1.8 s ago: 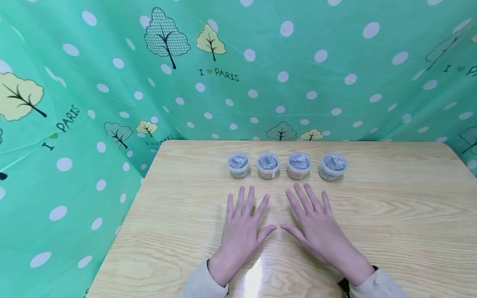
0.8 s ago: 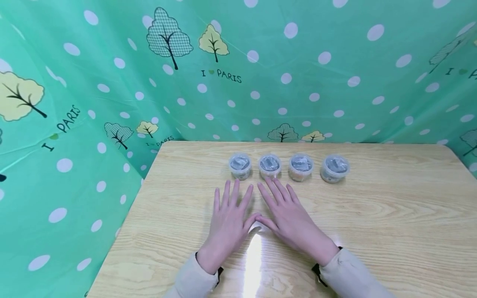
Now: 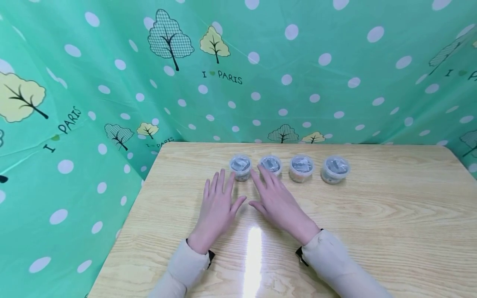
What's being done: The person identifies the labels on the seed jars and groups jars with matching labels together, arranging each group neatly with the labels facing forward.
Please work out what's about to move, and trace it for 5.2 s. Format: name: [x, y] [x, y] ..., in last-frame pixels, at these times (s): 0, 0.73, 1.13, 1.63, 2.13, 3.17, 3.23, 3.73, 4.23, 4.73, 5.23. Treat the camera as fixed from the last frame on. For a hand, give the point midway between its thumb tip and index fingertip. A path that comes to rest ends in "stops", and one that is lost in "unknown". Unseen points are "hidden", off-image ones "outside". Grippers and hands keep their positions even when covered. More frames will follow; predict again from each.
clear plastic seed jar with teal label: [240, 167] [240, 167] [240, 167] [240, 167] [240, 166] [239, 167] [239, 167] [243, 167] [250, 169] [256, 173] [257, 175]
left hand: [236, 185] [228, 169] [226, 164] [230, 162] [232, 166] [231, 167] [231, 168] [233, 167] [240, 171] [246, 172] [249, 174]
right hand: [248, 187] [238, 178] [236, 175] [237, 173] [237, 170] [237, 168] [236, 168] [241, 166] [249, 167] [256, 169] [259, 171]

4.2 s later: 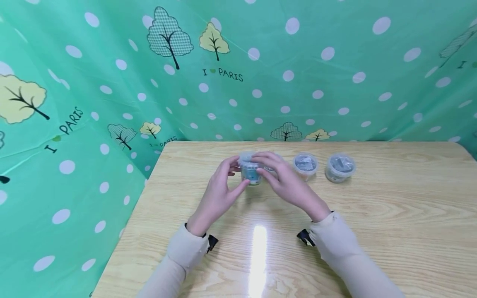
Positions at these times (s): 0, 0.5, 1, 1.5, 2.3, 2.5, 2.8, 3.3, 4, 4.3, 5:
clear plastic seed jar with teal label: [251, 168] [256, 172] [258, 174] [260, 173] [269, 177] [271, 179] [274, 179] [277, 182] stops
left hand: [241, 169] [247, 171] [250, 173] [252, 172] [261, 177] [262, 178] [265, 179] [269, 181] stops
right hand: [250, 166] [257, 168] [260, 170] [265, 166] [271, 172] [273, 173] [277, 173] [282, 174] stops

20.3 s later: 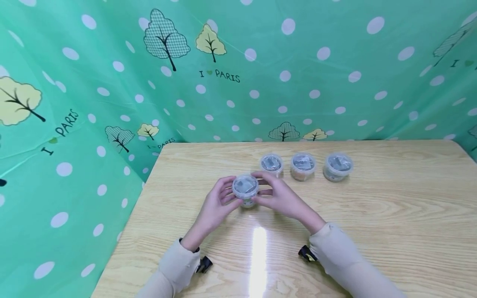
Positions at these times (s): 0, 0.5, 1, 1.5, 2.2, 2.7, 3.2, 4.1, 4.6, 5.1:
left hand: [236, 190] [233, 192] [234, 191] [233, 193] [234, 189] [239, 180] [254, 173] [260, 160] [261, 162] [260, 165]
right hand: [248, 187] [245, 189] [242, 189] [242, 192] [247, 188] [260, 180] [267, 175] [268, 168] [268, 171] [272, 170]

